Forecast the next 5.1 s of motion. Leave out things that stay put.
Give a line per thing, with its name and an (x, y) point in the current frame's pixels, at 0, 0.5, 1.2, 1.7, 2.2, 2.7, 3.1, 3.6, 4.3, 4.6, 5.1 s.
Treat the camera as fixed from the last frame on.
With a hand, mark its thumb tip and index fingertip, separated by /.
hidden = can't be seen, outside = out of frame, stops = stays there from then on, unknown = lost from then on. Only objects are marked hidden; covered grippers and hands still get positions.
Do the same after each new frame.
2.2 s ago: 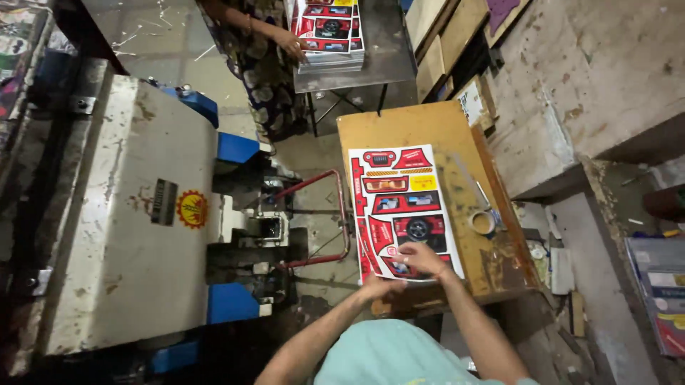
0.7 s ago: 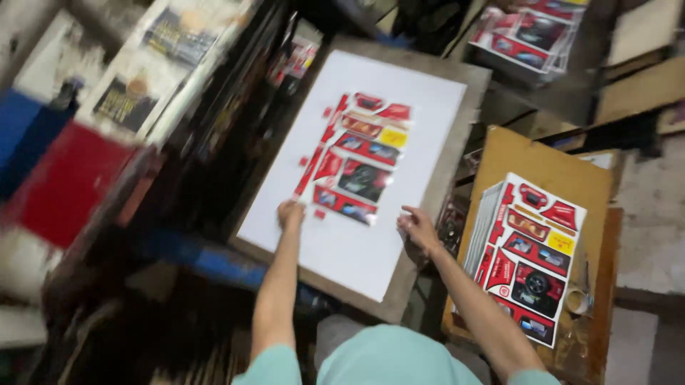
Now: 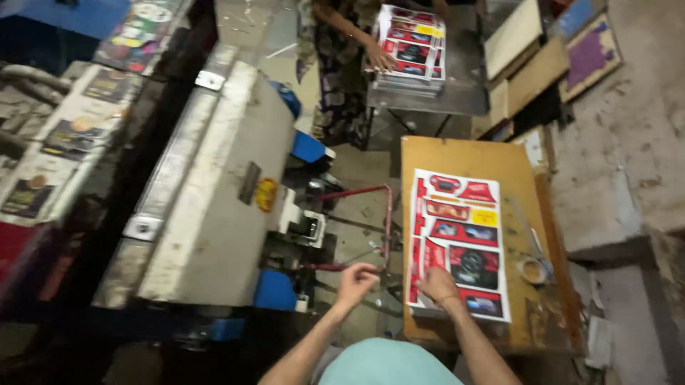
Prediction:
red car sticker sheet: (458, 241) (454, 246) (295, 186) (301, 203) (402, 39) stops
red car sticker sheet: hidden hidden (432, 237) (432, 237) (444, 243) (468, 241) (455, 236) (246, 188) (157, 180) stops
red car sticker sheet: hidden hidden hidden hidden hidden hidden (471, 236) (471, 236) (471, 236) (456, 241) (451, 247)
left hand: (376, 279)/(374, 268) (447, 281)/(435, 271) (254, 253)/(251, 250) (261, 248)/(254, 253) (232, 256)/(228, 251) (445, 324)/(443, 319) (438, 269)/(428, 256) (253, 243)/(252, 240) (237, 247)/(229, 250) (221, 269)/(217, 265) (419, 325)/(418, 308)
right hand: (416, 283)/(428, 283) (497, 304)/(507, 295) (325, 250)/(328, 234) (324, 247)/(324, 234) (400, 291)/(417, 288) (429, 282)/(433, 280) (477, 294)/(473, 280) (334, 239)/(335, 223) (326, 227)/(325, 217) (395, 278)/(411, 277) (411, 289)/(416, 287)

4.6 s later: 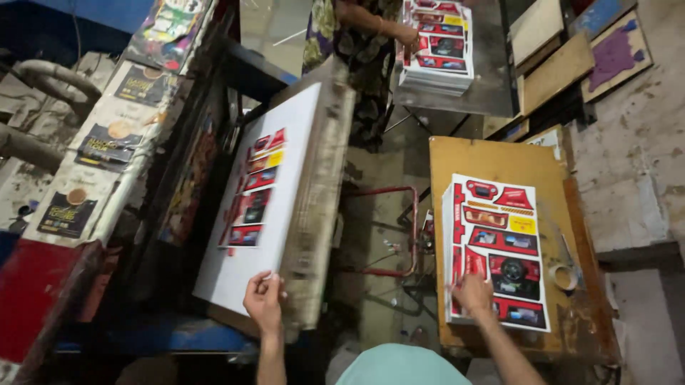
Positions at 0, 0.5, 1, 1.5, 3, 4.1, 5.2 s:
red car sticker sheet: (496, 248) (490, 254) (465, 242) (342, 179) hidden (442, 28) (442, 28)
red car sticker sheet: hidden hidden (503, 241) (503, 241) (488, 239) (327, 172) hidden
red car sticker sheet: hidden hidden hidden hidden hidden (492, 231) (508, 234)
left hand: (275, 278)/(269, 273) (472, 336)/(469, 319) (486, 289)/(481, 281) (305, 248)/(299, 244) (466, 305)/(465, 296) (286, 233)/(281, 233) (380, 255)/(376, 249)
right hand: (445, 287)/(461, 287) (462, 299)/(465, 296) (511, 305)/(504, 292) (386, 253)/(386, 234) (463, 284)/(466, 282) (358, 228)/(360, 217) (456, 280)/(466, 279)

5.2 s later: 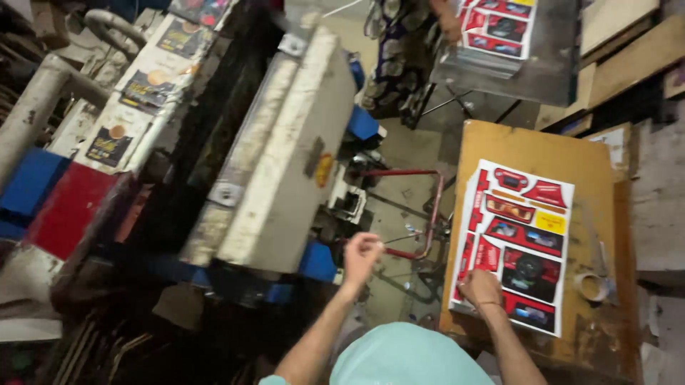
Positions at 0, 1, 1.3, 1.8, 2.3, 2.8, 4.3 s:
red car sticker sheet: (516, 244) (419, 187) (338, 157) (325, 176) (472, 27) stops
red car sticker sheet: hidden (499, 233) (499, 233) (499, 233) (496, 237) (513, 248) (324, 163)
left hand: (381, 246)/(377, 240) (394, 230)/(387, 216) (301, 218)/(297, 215) (293, 215)/(286, 216) (284, 228)/(281, 225) (484, 315)/(484, 294) (283, 203)/(280, 205)
right hand: (457, 282)/(467, 284) (458, 255)/(449, 243) (379, 222)/(382, 209) (362, 218)/(363, 210) (439, 272)/(458, 272) (471, 280)/(475, 278) (365, 206)/(363, 196)

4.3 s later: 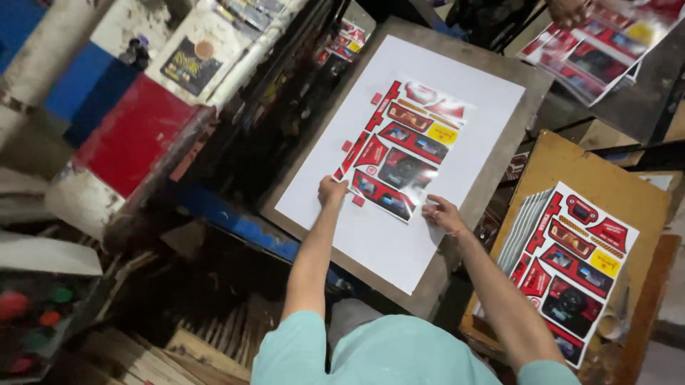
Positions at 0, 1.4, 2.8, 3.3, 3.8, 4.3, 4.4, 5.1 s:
red car sticker sheet: (402, 150) hidden hidden (638, 39) (638, 39) (638, 39) (638, 39) hidden
red car sticker sheet: (573, 273) (585, 278) (382, 128) stops
red car sticker sheet: hidden (599, 269) (599, 269) (572, 283) (565, 276) (491, 149) (455, 136) (395, 138)
left hand: (347, 181)/(342, 182) (560, 304)/(551, 287) (332, 203)/(325, 194) (496, 308)/(497, 297) (560, 305)/(555, 285) (412, 200)/(407, 192) (384, 187)/(377, 183) (333, 184)/(325, 183)
right hand: (432, 208)/(430, 195) (561, 324)/(559, 310) (502, 249)/(508, 247) (509, 300)/(516, 303) (564, 328)/(572, 322) (499, 238)/(496, 217) (461, 218)/(464, 205) (451, 210)/(451, 196)

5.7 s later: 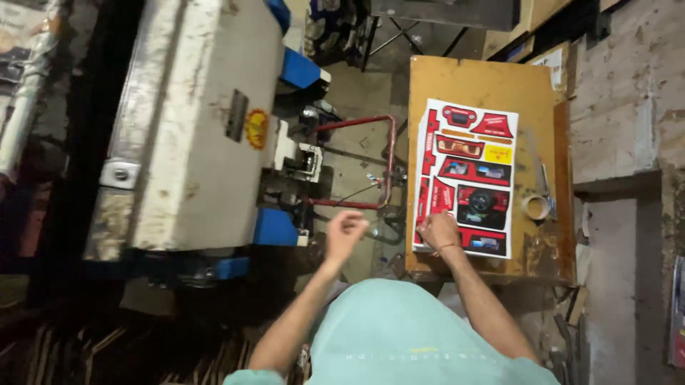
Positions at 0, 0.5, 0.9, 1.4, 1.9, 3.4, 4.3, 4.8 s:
red car sticker sheet: (468, 176) (452, 167) (387, 135) (277, 123) (254, 122) hidden hidden hidden
red car sticker sheet: hidden hidden (458, 158) (458, 158) (458, 158) (355, 112) (168, 120) (168, 120)
red car sticker sheet: hidden hidden hidden hidden hidden (452, 158) (452, 158) (465, 171)
left hand: (366, 223)/(363, 216) (436, 220)/(428, 211) (360, 187)/(354, 167) (241, 179)/(235, 177) (223, 193)/(221, 194) (323, 173)/(316, 157) (228, 187)/(224, 188) (325, 212)/(323, 205)
right hand: (419, 228)/(425, 230) (468, 226)/(480, 214) (425, 199)/(418, 182) (313, 163)/(317, 149) (328, 164)/(326, 151) (401, 192)/(396, 175) (312, 166)/(307, 157) (408, 232)/(423, 233)

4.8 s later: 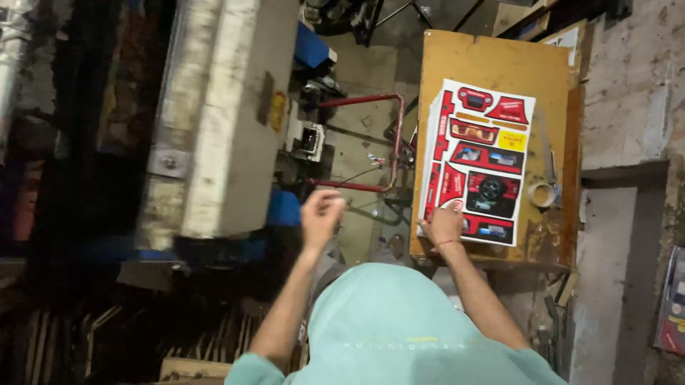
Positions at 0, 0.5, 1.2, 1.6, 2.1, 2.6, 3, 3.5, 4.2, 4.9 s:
red car sticker sheet: (479, 163) (472, 155) (338, 74) (272, 102) (247, 92) (247, 92) (247, 92) (247, 92) (247, 92) hidden
red car sticker sheet: hidden hidden (473, 143) (473, 143) (473, 143) (484, 156) (477, 146) (415, 121) (274, 95) (164, 99)
left hand: (340, 202)/(338, 195) (446, 215)/(441, 207) (286, 163)/(281, 157) (240, 157)/(234, 158) (217, 168)/(206, 167) (384, 197)/(379, 188) (458, 209)/(451, 196) (382, 168)/(374, 151) (260, 152)/(250, 153) (272, 195)/(265, 187)
right hand: (418, 223)/(433, 223) (468, 217)/(467, 211) (387, 165)/(384, 143) (318, 153)/(322, 140) (359, 150)/(359, 137) (430, 209)/(443, 207) (471, 203)/(471, 194) (446, 183)/(439, 168) (340, 146)/(340, 132) (429, 208)/(446, 204)

